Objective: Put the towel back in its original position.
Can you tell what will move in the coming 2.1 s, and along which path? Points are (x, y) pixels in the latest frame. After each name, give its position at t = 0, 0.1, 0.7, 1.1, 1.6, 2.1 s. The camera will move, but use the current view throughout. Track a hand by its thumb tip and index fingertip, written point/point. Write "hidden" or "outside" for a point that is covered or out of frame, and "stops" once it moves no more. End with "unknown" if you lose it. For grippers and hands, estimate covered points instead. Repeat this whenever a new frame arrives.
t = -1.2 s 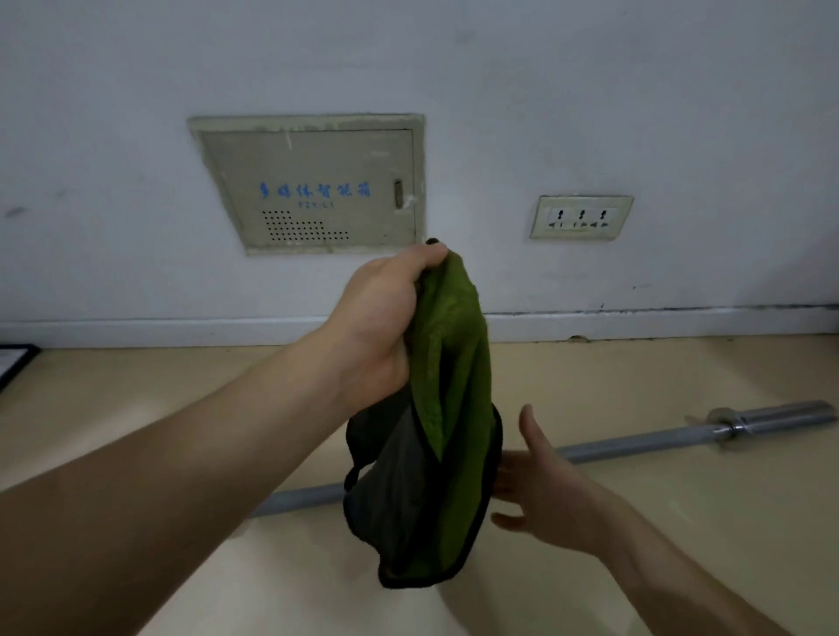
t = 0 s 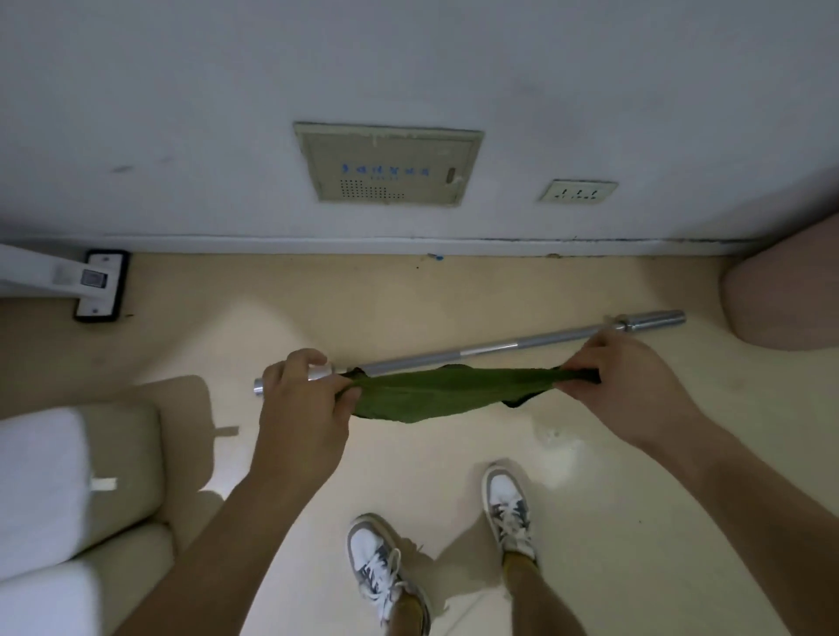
green and gray towel: (452, 391) (439, 395) (140, 514) outside outside outside
left hand: (347, 387)/(349, 387) (334, 395)/(339, 412) (117, 557)/(134, 525) outside outside outside
right hand: (558, 379)/(559, 376) (545, 384)/(551, 389) (174, 540)/(144, 530) outside outside outside

